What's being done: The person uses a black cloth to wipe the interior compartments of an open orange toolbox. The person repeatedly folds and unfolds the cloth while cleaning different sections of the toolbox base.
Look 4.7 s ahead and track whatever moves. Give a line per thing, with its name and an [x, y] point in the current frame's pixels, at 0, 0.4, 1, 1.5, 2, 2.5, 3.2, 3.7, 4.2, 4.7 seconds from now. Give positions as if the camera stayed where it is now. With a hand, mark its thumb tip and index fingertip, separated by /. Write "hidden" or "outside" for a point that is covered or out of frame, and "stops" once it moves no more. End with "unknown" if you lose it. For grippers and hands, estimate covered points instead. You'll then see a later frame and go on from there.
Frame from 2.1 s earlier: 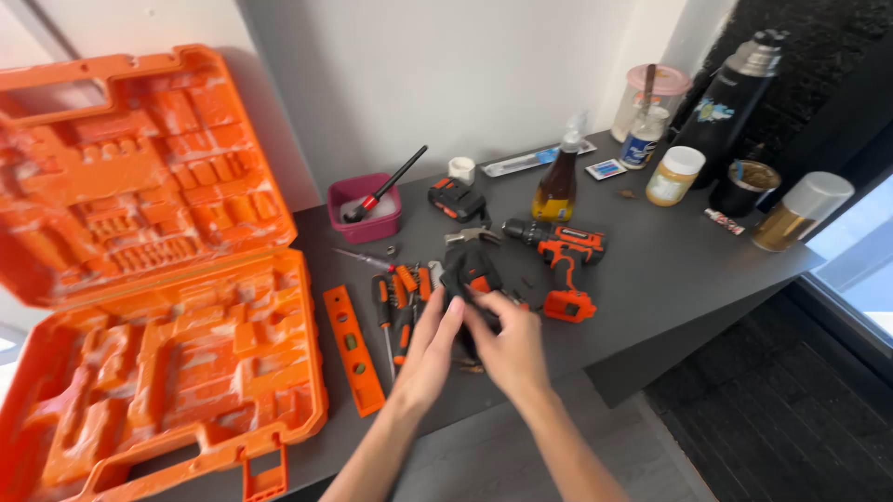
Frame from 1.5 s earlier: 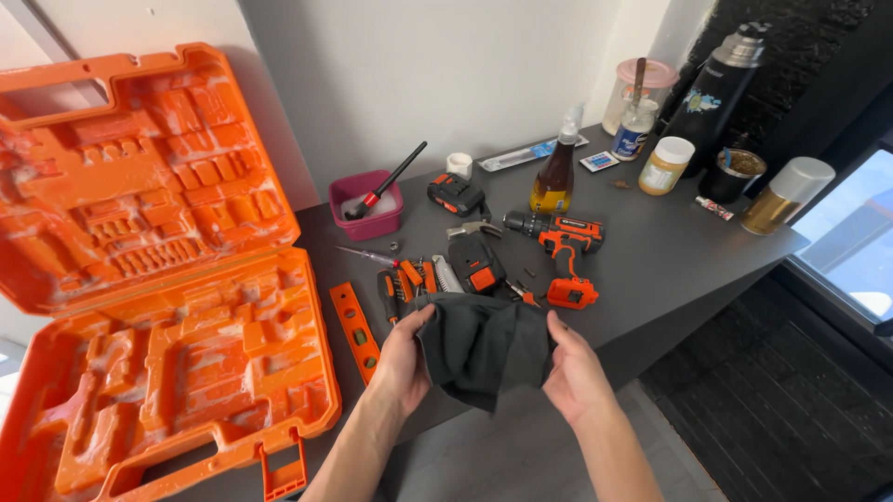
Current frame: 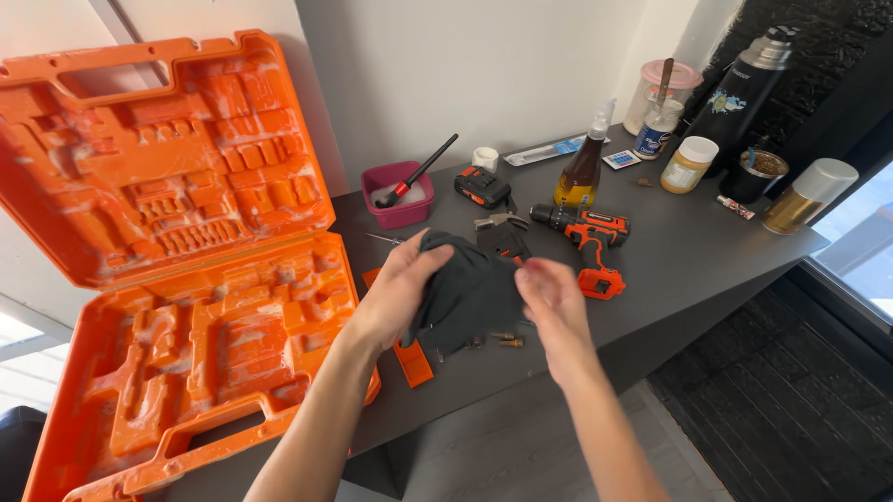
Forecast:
black cloth: [467, 293] [471, 310] [432, 286] [477, 272] [395, 239] [308, 241] [268, 281] [254, 285] [223, 249] [262, 249]
left hand: [450, 253]/[463, 255] [464, 252]/[473, 271] [341, 224]/[361, 211] [401, 237]/[441, 234] [353, 168]/[375, 182] [248, 194]/[276, 195] [172, 269]/[182, 274] [144, 288]/[137, 256] [61, 235]/[67, 217] [133, 259]/[121, 226]
right hand: [519, 271]/[527, 262] [509, 292]/[505, 294] [509, 263]/[500, 247] [442, 186]/[427, 171] [456, 181]/[399, 241] [385, 173]/[334, 200] [305, 222]/[327, 166] [304, 236]/[288, 208] [282, 165]/[293, 164] [306, 168]/[307, 194]

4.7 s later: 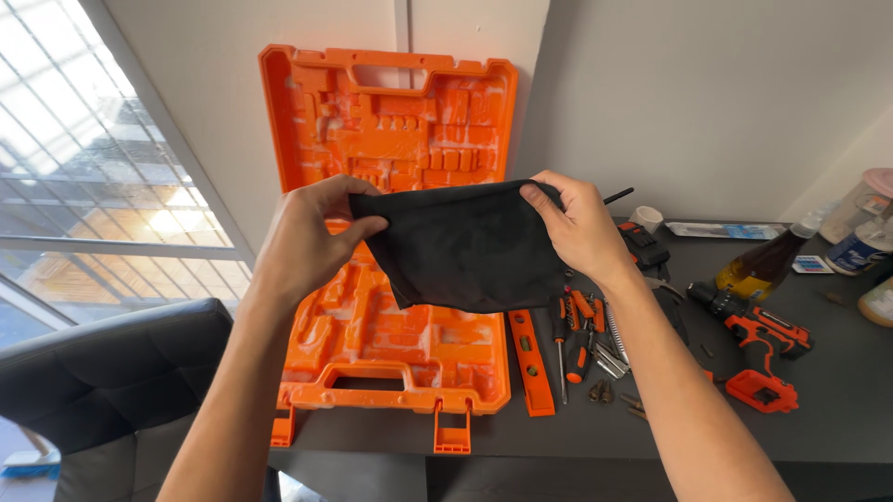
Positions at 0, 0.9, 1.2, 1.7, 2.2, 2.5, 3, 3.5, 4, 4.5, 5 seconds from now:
black cloth: [467, 245] [472, 304] [471, 311] [455, 301] [415, 280] [420, 278] [421, 272] [461, 287] [513, 272] [410, 271] [377, 304]
left hand: [378, 223]/[380, 195] [437, 312]/[431, 301] [460, 295]/[456, 271] [438, 282]/[428, 288] [413, 265]/[409, 256] [391, 258]/[407, 252] [386, 241]/[405, 233] [349, 227]/[339, 219] [290, 265]/[305, 286] [309, 266]/[318, 276] [310, 262]/[320, 276]
right hand: [529, 188]/[517, 209] [527, 293]/[521, 282] [507, 300]/[506, 267] [507, 267]/[501, 266] [421, 238]/[407, 263] [435, 257]/[435, 266] [505, 234]/[449, 236] [466, 248]/[460, 252] [524, 239]/[523, 247] [380, 283]/[378, 274] [359, 330]/[352, 331]

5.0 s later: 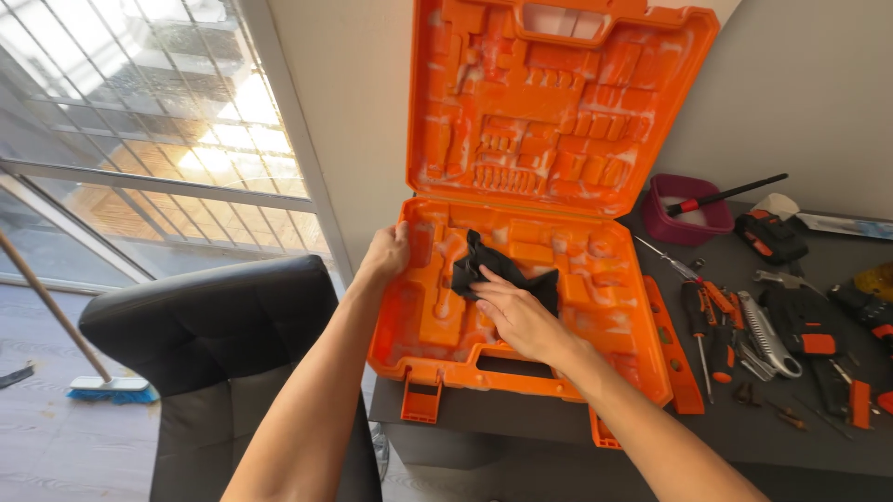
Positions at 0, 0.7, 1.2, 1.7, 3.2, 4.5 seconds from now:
black cloth: [500, 275] [494, 302] [478, 327] [528, 302] [527, 277] [505, 306]
right hand: [481, 302]/[467, 301] [466, 336]/[468, 346] [460, 344]/[488, 366] [539, 285]/[536, 288] [539, 294]/[544, 296] [505, 331]/[501, 329]

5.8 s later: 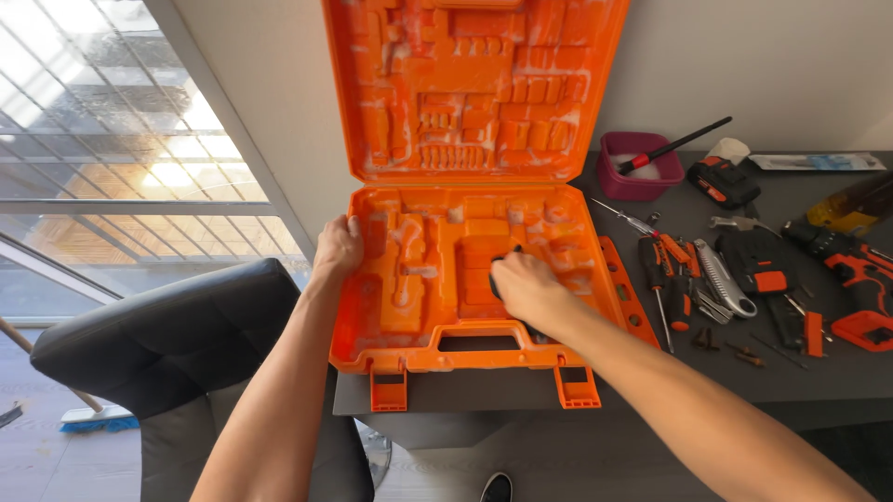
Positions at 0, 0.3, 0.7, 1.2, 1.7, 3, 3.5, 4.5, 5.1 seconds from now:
black cloth: [502, 279] [519, 314] [468, 253] [507, 253] [431, 212] [425, 275] [416, 265] [397, 255] [400, 253]
right hand: [518, 298]/[512, 293] [520, 313]/[517, 318] [471, 273]/[478, 287] [514, 291]/[512, 290] [424, 216]/[434, 208] [430, 305]/[435, 308] [430, 257]/[418, 254] [417, 267]/[424, 279] [407, 281]/[413, 270]

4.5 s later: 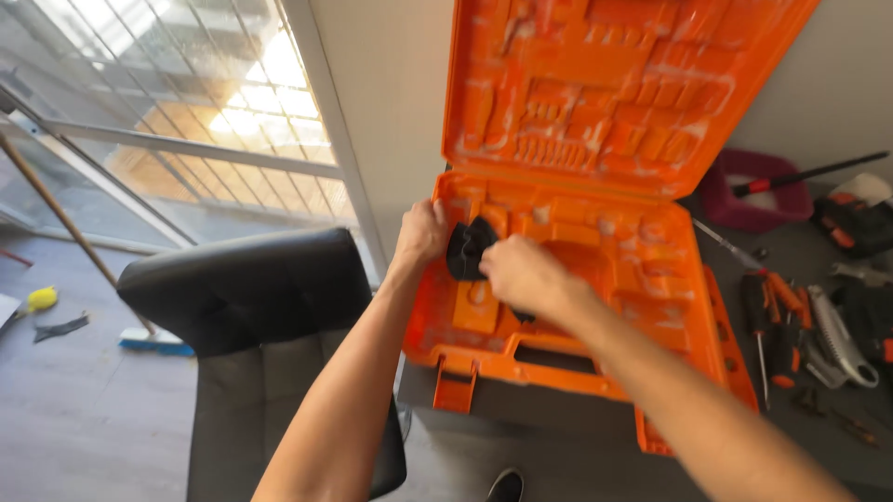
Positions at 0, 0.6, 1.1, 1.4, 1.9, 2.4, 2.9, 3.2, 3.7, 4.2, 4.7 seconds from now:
black cloth: [472, 251] [476, 250] [480, 253] [484, 263] [518, 286] [544, 189] [509, 235] [507, 232] [496, 228] [505, 266] [503, 288]
right hand: [492, 268]/[496, 281] [480, 281]/[485, 269] [503, 275]/[493, 272] [494, 270]/[494, 278] [546, 268]/[542, 270] [541, 201]/[554, 194] [486, 257]/[472, 239] [500, 247]/[470, 228] [494, 244]/[477, 232] [489, 291]/[481, 297] [472, 303]/[481, 320]

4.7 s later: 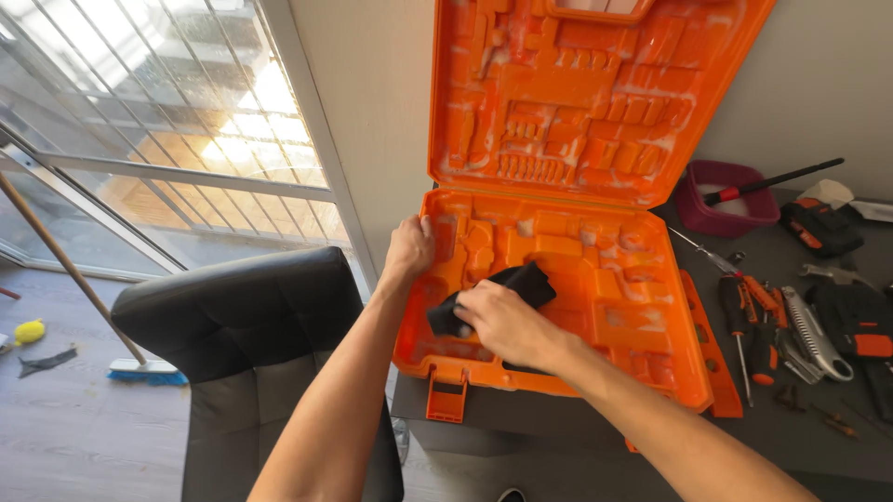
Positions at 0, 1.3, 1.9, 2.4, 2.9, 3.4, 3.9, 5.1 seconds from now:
black cloth: [491, 296] [460, 250] [461, 280] [490, 190] [464, 224] [476, 215] [482, 220] [504, 219]
right hand: [462, 310]/[471, 327] [479, 269]/[464, 247] [486, 295]/[460, 292] [506, 207]/[491, 190] [496, 225]/[485, 218] [502, 225]/[486, 200] [511, 231]/[496, 218] [526, 233]/[526, 219]

